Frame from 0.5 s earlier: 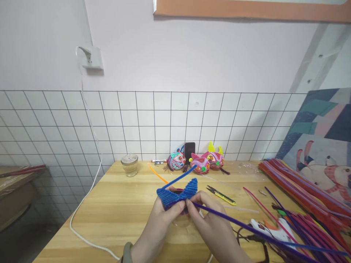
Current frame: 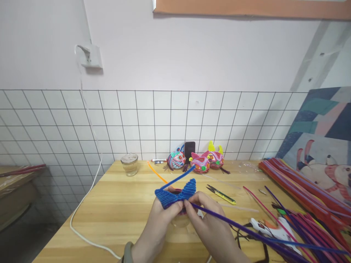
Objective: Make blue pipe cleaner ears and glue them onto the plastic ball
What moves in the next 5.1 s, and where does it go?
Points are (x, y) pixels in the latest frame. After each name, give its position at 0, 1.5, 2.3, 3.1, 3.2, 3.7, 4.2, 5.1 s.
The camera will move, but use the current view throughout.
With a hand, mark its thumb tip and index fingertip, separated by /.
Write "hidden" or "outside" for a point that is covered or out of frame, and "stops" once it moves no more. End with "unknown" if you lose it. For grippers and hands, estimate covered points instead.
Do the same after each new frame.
plastic ball with blue pipe cleaner ears and purple stem: (177, 199) (178, 196) (193, 183) (191, 185) (191, 185) (191, 185) (188, 186) (178, 196)
left hand: (182, 201)/(178, 191) (184, 200)/(180, 185) (173, 189)/(169, 196) (172, 188)/(173, 194) (172, 188)/(173, 195) (176, 200)/(172, 198) (171, 191)/(167, 185) (175, 194)/(175, 186)
right hand: (186, 202)/(188, 212) (188, 194)/(187, 183) (198, 182)/(197, 172) (194, 183)/(194, 175) (194, 184)/(194, 175) (195, 184)/(195, 174) (193, 186)/(192, 175) (176, 208)/(173, 192)

